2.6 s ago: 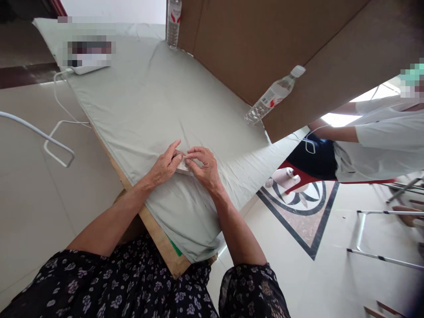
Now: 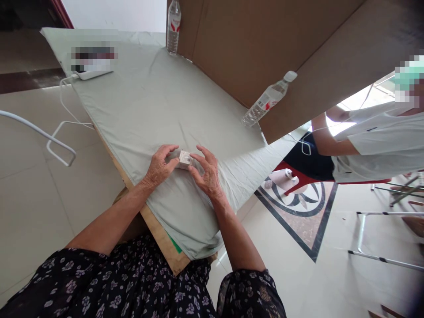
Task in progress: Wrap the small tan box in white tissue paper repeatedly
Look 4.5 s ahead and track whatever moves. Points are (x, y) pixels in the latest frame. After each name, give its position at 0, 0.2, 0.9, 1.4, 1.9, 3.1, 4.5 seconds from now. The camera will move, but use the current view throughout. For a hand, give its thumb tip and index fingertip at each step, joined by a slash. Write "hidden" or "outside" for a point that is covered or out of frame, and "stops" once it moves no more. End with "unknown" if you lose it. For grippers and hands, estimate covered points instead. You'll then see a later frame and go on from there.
left hand: (177, 158)/(180, 148) (177, 159)/(180, 149) (178, 161)/(182, 151) (178, 161)/(180, 149) (177, 161)/(181, 150) (178, 161)/(182, 152) (185, 165)/(181, 143)
right hand: (189, 166)/(188, 155) (184, 169)/(183, 159) (186, 169)/(187, 157) (197, 162)/(194, 158) (195, 162)/(195, 154) (189, 168)/(186, 163) (194, 144)/(191, 146)

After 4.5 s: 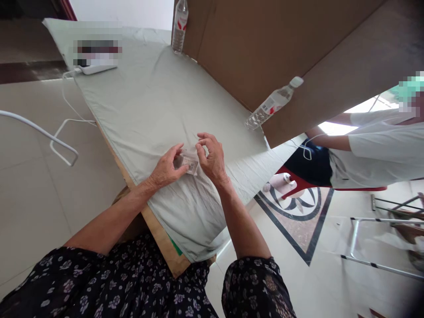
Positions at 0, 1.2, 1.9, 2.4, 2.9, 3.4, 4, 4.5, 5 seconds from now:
small tan box: (189, 164) (188, 169) (189, 169) (197, 166) (197, 166) (197, 166) (197, 166) (197, 166) (208, 156)
white tissue paper: (191, 159) (196, 153) (193, 152) (197, 154) (199, 155) (197, 147) (196, 147) (193, 154) (190, 161)
left hand: (188, 166)/(185, 144) (190, 168)/(187, 151) (186, 164)/(187, 148) (182, 159)/(183, 145) (196, 154)/(185, 147) (175, 133)/(172, 134) (180, 153)/(190, 132) (176, 168)/(178, 159) (180, 179)/(182, 152)
right hand: (198, 145)/(195, 148) (207, 115)/(208, 122) (187, 155)/(194, 157) (211, 155)/(210, 160) (211, 156)/(210, 159) (218, 155)/(217, 162) (198, 160)/(205, 146) (195, 185)/(193, 184) (202, 160)/(206, 147)

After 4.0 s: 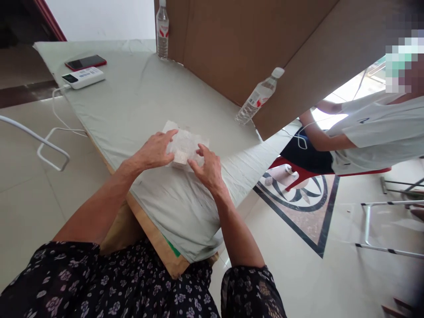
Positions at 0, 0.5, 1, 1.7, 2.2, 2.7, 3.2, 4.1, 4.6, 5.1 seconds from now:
small tan box: (181, 158) (181, 158) (195, 153) (227, 160) (227, 160) (227, 160) (227, 160) (182, 157) stops
white tissue paper: (185, 147) (182, 153) (181, 161) (181, 155) (180, 158) stops
left hand: (170, 154)/(178, 133) (167, 169)/(169, 160) (174, 180)/(174, 153) (178, 173)/(177, 151) (178, 176)/(174, 150) (178, 159)/(177, 143) (178, 175)/(178, 153) (169, 167)/(170, 148) (169, 167)/(171, 149) (163, 184)/(169, 169)
right hand: (190, 159)/(195, 145) (188, 184)/(186, 183) (194, 159)/(196, 145) (180, 175)/(186, 157) (184, 177)/(192, 160) (184, 178)/(191, 161) (203, 168)/(203, 160) (179, 164)/(182, 150) (180, 164)/(182, 149) (185, 191)/(181, 185)

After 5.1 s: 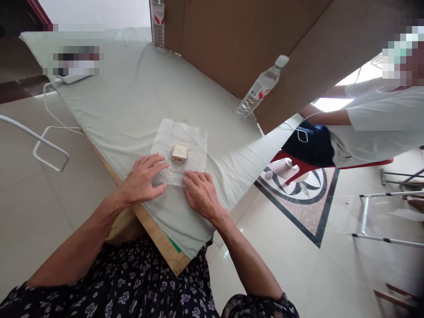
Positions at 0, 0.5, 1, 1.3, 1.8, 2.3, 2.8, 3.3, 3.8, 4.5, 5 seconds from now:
small tan box: (180, 154) (183, 152) (182, 157) (182, 159) hidden hidden hidden hidden (190, 160) stops
white tissue paper: (179, 153) (181, 141) (181, 143) (182, 144) (178, 142) (177, 142) (183, 140) (187, 141) (192, 149) (190, 146) (184, 143)
left hand: (164, 180)/(170, 165) (179, 153)/(176, 152) (179, 153)/(175, 154) (178, 153)/(174, 154) (159, 151)/(159, 146) (160, 149)/(151, 148) (171, 149)/(167, 150) (172, 157)/(179, 156) (175, 157)/(182, 154) (178, 158)/(182, 156) (178, 159)/(182, 140)
right hand: (186, 187)/(182, 181) (191, 150)/(194, 154) (188, 151)/(192, 155) (195, 157)/(191, 157) (177, 160)/(174, 157) (177, 160)/(172, 155) (176, 159)/(173, 149) (184, 162)/(179, 162) (206, 165)/(215, 155) (192, 153)/(202, 138) (183, 154)/(183, 140)

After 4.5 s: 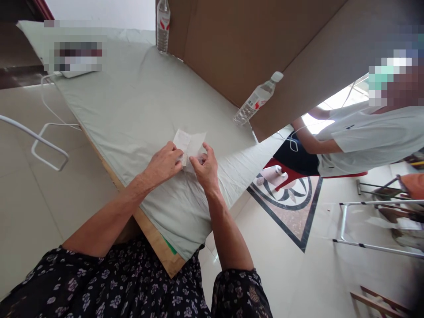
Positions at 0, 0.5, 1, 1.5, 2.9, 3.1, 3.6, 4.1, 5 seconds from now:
white tissue paper: (189, 149) (184, 147) (184, 145) (185, 147) (186, 150) (183, 154) (180, 164) (186, 158) (185, 157)
left hand: (177, 161)/(181, 159) (177, 162)/(181, 143) (179, 159)/(179, 149) (180, 161)/(186, 147) (179, 161)/(177, 147) (180, 160)/(177, 142) (179, 163)/(179, 156) (187, 162)/(185, 155) (187, 165)/(186, 146)
right hand: (191, 157)/(200, 143) (182, 157)/(182, 143) (187, 159)/(181, 143) (184, 145)/(191, 139) (183, 145)/(185, 143) (182, 154)/(183, 154) (182, 170)/(179, 161) (185, 158)/(183, 158) (185, 157)/(183, 158)

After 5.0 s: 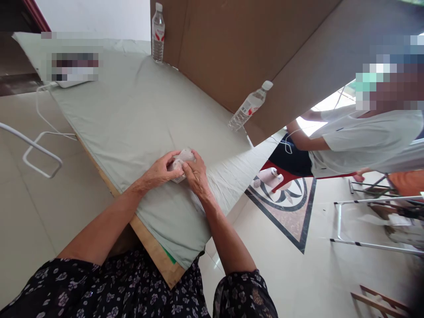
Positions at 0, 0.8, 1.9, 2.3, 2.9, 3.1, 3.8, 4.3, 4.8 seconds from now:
white tissue paper: (182, 163) (179, 161) (176, 167) (176, 167) (173, 168) (173, 169) (176, 167) (175, 167) (173, 168)
left hand: (184, 172)/(182, 152) (178, 159)/(175, 148) (176, 165)/(172, 148) (177, 164)/(174, 147) (172, 158)/(174, 149) (172, 158)/(174, 149) (174, 163)/(174, 150) (174, 163)/(173, 150) (171, 160)/(170, 148)
right hand: (181, 163)/(180, 164) (178, 162)/(187, 146) (182, 152)/(183, 148) (179, 153)/(180, 148) (178, 166)/(172, 162) (179, 174)/(168, 169) (182, 172)/(183, 158) (174, 173)/(176, 159) (176, 172)/(176, 161)

